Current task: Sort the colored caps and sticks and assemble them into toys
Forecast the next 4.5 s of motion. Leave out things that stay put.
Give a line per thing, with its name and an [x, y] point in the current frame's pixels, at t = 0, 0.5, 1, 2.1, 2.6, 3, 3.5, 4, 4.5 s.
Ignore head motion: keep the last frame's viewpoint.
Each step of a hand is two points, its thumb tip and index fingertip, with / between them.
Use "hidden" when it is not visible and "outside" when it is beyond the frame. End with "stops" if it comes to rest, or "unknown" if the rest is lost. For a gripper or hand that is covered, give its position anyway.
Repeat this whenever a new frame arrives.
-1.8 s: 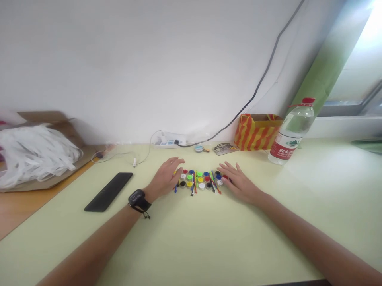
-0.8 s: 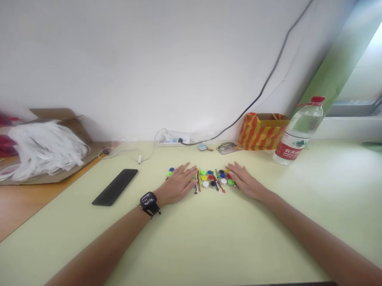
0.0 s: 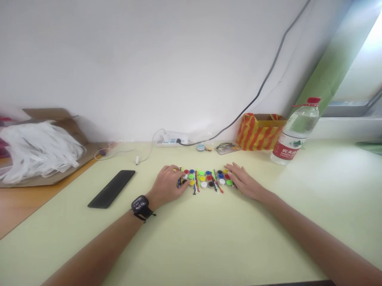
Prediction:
left hand: [189, 181]/[188, 178] [179, 171]/[181, 164] [183, 177]/[183, 167] [168, 162]/[172, 160] [138, 151]/[159, 152] [140, 151]/[160, 154] [156, 166]/[158, 163] [154, 171]/[154, 168] [156, 166]/[161, 163]
right hand: [229, 175]/[223, 168] [229, 176]/[223, 168] [226, 179]/[222, 167] [240, 169]/[238, 160] [251, 155]/[236, 157] [251, 155]/[236, 159] [235, 174]/[238, 178] [237, 178]/[240, 181] [241, 172]/[242, 173]

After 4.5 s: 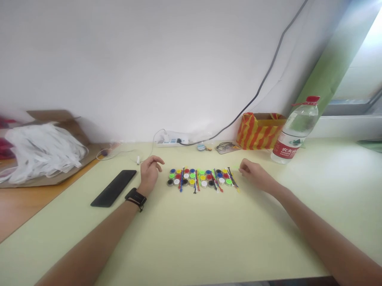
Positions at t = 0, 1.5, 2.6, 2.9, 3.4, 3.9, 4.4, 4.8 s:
green round cap: [228, 181] [228, 181] [228, 181] [209, 206] stops
green plastic stick: [234, 182] [209, 190] [212, 205] [208, 205] stops
left hand: [157, 166]/[162, 163] [200, 191]/[206, 187] [203, 207]/[206, 210] [203, 207]/[211, 208] [202, 212]/[208, 210] [200, 192]/[204, 193] [197, 185]/[201, 188] [197, 186]/[201, 189]
right hand: [242, 171]/[242, 172] [218, 193]/[212, 196] [221, 204]/[218, 210] [218, 204]/[211, 211] [218, 206]/[211, 213] [218, 195]/[222, 198] [238, 161]/[242, 174] [241, 161]/[240, 169]

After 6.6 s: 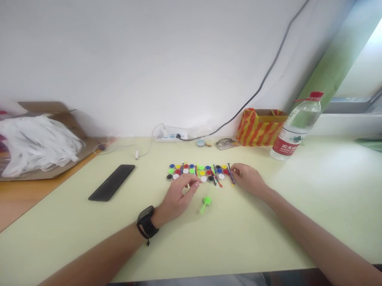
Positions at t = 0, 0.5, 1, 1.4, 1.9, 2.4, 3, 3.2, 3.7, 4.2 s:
green round cap: [207, 201] [207, 201] [207, 201] [207, 201] [207, 201] [207, 201] [215, 206] [223, 187] [246, 181] hidden
green plastic stick: [205, 204] [205, 204] [205, 204] [205, 204] [205, 204] [205, 204] [213, 205] [220, 187] [244, 178] hidden
white round cap: [221, 176] [221, 176] [221, 176] [221, 176] [222, 179] [214, 183] [203, 199] stops
white plastic stick: hidden [238, 166] [224, 170] [229, 172] [225, 177] [222, 183] [223, 198] [232, 184] [243, 173] [238, 170]
left hand: [197, 184]/[202, 186] [193, 177]/[196, 180] [195, 181]/[199, 183] [198, 185]/[202, 186] [200, 189]/[204, 190] [207, 203]/[205, 206] [204, 203]/[207, 198] [205, 203]/[207, 200] stops
right hand: [236, 173]/[233, 175] [235, 168]/[234, 169] [233, 170]/[231, 173] [234, 175]/[232, 177] [229, 179]/[224, 180] [221, 186]/[215, 185] [225, 202]/[222, 204] [230, 186]/[231, 189] [244, 175]/[252, 180] [239, 173]/[241, 175]

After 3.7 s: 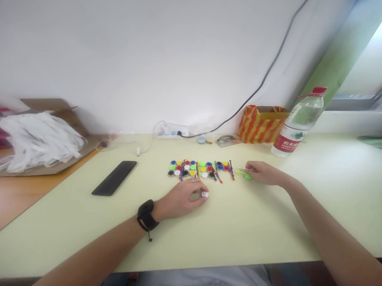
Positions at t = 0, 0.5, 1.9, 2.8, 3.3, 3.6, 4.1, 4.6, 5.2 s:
white round cap: [205, 195] [205, 195] [207, 191] [208, 191] [208, 184] [207, 185] [207, 183] [209, 186] [206, 183]
white plastic stick: [244, 169] [239, 166] [201, 192] [208, 197] [210, 189] [209, 188] [209, 185] [211, 190] [207, 185]
left hand: [206, 198]/[209, 195] [206, 199]/[208, 196] [212, 195]/[215, 192] [210, 195]/[208, 192] [208, 190]/[206, 182] [208, 188]/[207, 180] [208, 187]/[206, 180] [209, 190]/[210, 183] [206, 183]/[206, 179]
right hand: [244, 172]/[253, 176] [240, 169]/[242, 172] [215, 195]/[216, 194] [218, 184]/[217, 183] [221, 183]/[220, 191] [219, 184]/[215, 175] [220, 179]/[229, 192] [212, 191]/[216, 196] [220, 184]/[235, 199]

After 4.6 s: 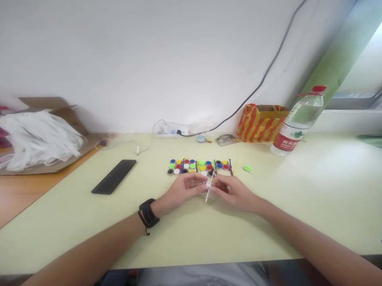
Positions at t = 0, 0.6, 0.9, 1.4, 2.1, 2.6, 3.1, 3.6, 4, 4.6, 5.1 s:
white round cap: [208, 184] [205, 182] [206, 182] [205, 182] [204, 178] [201, 174] [204, 178] [216, 168] [253, 147] [251, 164] [251, 164]
white plastic stick: [209, 188] [206, 183] [207, 183] [207, 184] [203, 179] [201, 177] [208, 180] [217, 170] [253, 146] [250, 163] [253, 162]
left hand: [208, 188]/[209, 181] [205, 181]/[205, 178] [205, 182]/[205, 178] [205, 182]/[206, 178] [203, 179]/[202, 181] [198, 174]/[198, 179] [202, 180]/[201, 186] [205, 180]/[207, 185] [204, 181]/[207, 186] [205, 182]/[207, 188] [207, 186]/[209, 190]
right hand: [211, 189]/[215, 194] [219, 183]/[233, 197] [213, 186]/[223, 193] [214, 185]/[222, 193] [218, 178]/[225, 186] [219, 171]/[223, 180] [213, 181]/[211, 183] [222, 170]/[225, 175] [257, 150]/[258, 153] [254, 166]/[260, 167] [255, 159]/[254, 156]

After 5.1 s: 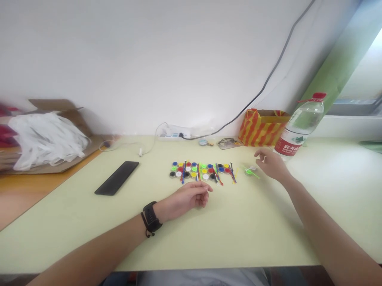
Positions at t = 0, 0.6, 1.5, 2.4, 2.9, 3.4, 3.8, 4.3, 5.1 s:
red round cap: [227, 170] [227, 170] [227, 170] [229, 171] [229, 170] [206, 184] [203, 183] [206, 185] [208, 185]
red plastic stick: hidden hidden [232, 161] [235, 170] [236, 171] [206, 182] [214, 180] [210, 185] [211, 182]
left hand: [210, 188]/[211, 193] [210, 188]/[212, 194] [210, 189]/[212, 194] [210, 189]/[212, 194] [212, 189]/[212, 183] [209, 186]/[210, 185] [208, 187]/[206, 182] [211, 190]/[209, 182] [214, 190]/[213, 182]
right hand: [257, 162]/[256, 160] [234, 174]/[233, 174] [237, 168]/[232, 163] [232, 173]/[230, 175] [230, 174]/[229, 175] [212, 189]/[208, 190] [219, 182]/[210, 184] [214, 184]/[208, 179] [218, 183]/[215, 185]

